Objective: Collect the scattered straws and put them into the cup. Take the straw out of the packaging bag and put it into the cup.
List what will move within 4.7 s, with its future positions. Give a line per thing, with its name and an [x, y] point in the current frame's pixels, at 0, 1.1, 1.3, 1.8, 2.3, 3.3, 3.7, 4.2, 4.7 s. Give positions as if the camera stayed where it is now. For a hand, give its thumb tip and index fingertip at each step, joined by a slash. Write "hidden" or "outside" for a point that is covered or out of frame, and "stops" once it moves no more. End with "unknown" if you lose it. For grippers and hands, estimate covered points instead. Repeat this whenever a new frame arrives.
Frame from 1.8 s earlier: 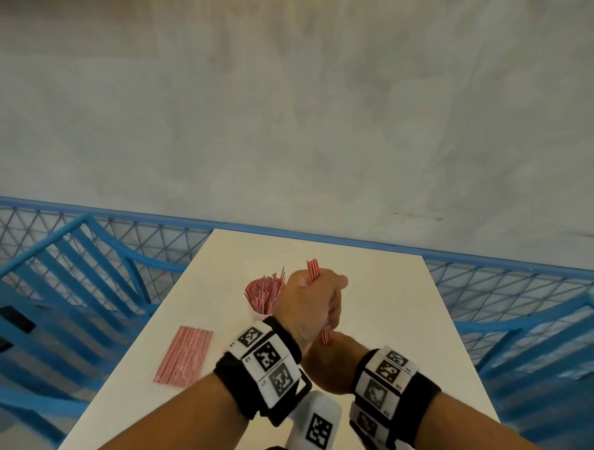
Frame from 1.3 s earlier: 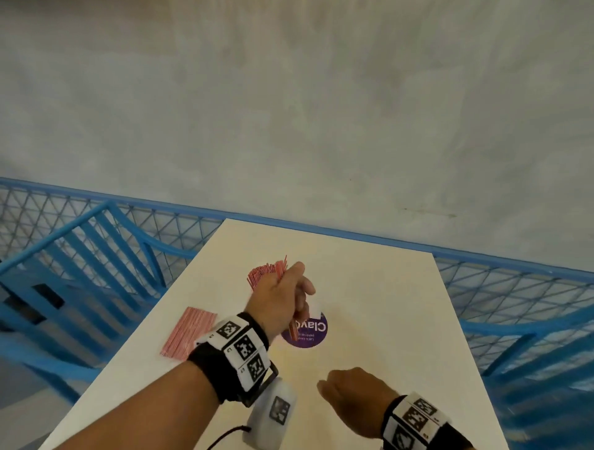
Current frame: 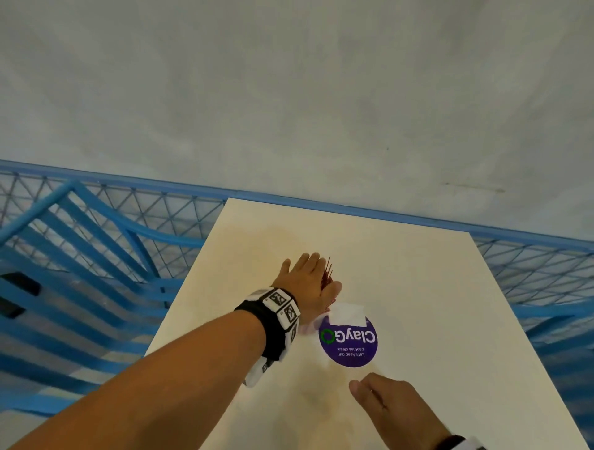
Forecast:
bundle of red striped straws: [215, 356] [215, 356] [217, 342] [214, 330] [268, 364] [390, 421] outside [481, 433] [377, 364]
clear plastic packaging bag: [215, 356] [215, 356] [217, 342] [214, 330] [268, 364] [392, 414] [384, 371] [403, 400] [356, 367]
left hand: [337, 284]/[323, 259] [252, 352]/[204, 330] [236, 355]/[202, 331] [217, 324]/[215, 339] [249, 342]/[272, 343] [366, 401]/[388, 388] [334, 241]/[341, 234] [302, 317]/[310, 325] [266, 335]/[276, 348]
right hand: [350, 375]/[366, 402] [298, 408]/[311, 414] [292, 405]/[305, 406] [276, 376]/[281, 387] [282, 354]/[279, 363] [427, 332]/[345, 352] [421, 431]/[356, 395] outside/[418, 407] [416, 364]/[398, 344]

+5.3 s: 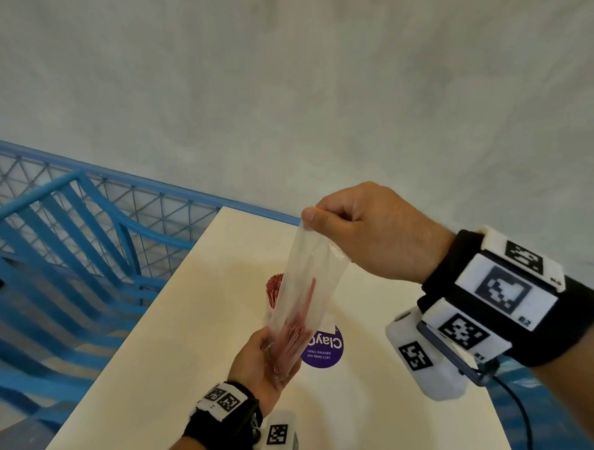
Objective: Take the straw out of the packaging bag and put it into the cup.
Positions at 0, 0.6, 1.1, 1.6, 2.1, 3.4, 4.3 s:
bundle of red striped straws: [291, 339] [289, 332] [280, 331] [244, 338] [214, 319] [311, 359] [314, 292]
clear plastic packaging bag: [303, 297] [311, 276] [336, 285] [335, 312] [327, 361] [337, 401] [337, 401]
left hand: [279, 330]/[294, 331] [277, 314]/[294, 323] [266, 328]/[274, 336] [232, 320]/[234, 340] [203, 295]/[199, 319] [308, 360]/[296, 352] [341, 266]/[328, 291]
right hand: [304, 204]/[326, 239] [325, 172]/[335, 198] [403, 212]/[395, 223] [415, 277]/[406, 278] [387, 352]/[387, 359] [335, 358]/[332, 328] [334, 376]/[343, 386]

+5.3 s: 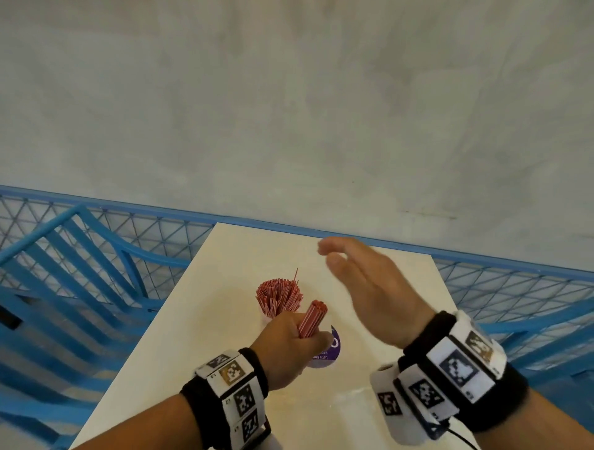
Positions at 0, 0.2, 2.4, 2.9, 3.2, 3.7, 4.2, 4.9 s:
clear plastic packaging bag: [351, 408] [351, 408] [351, 408] [351, 408] [351, 408] [351, 408] [320, 391] [220, 390]
left hand: [330, 334]/[315, 352] [330, 330]/[329, 349] unknown
right hand: [332, 253]/[313, 246] [291, 289]/[280, 284] unknown

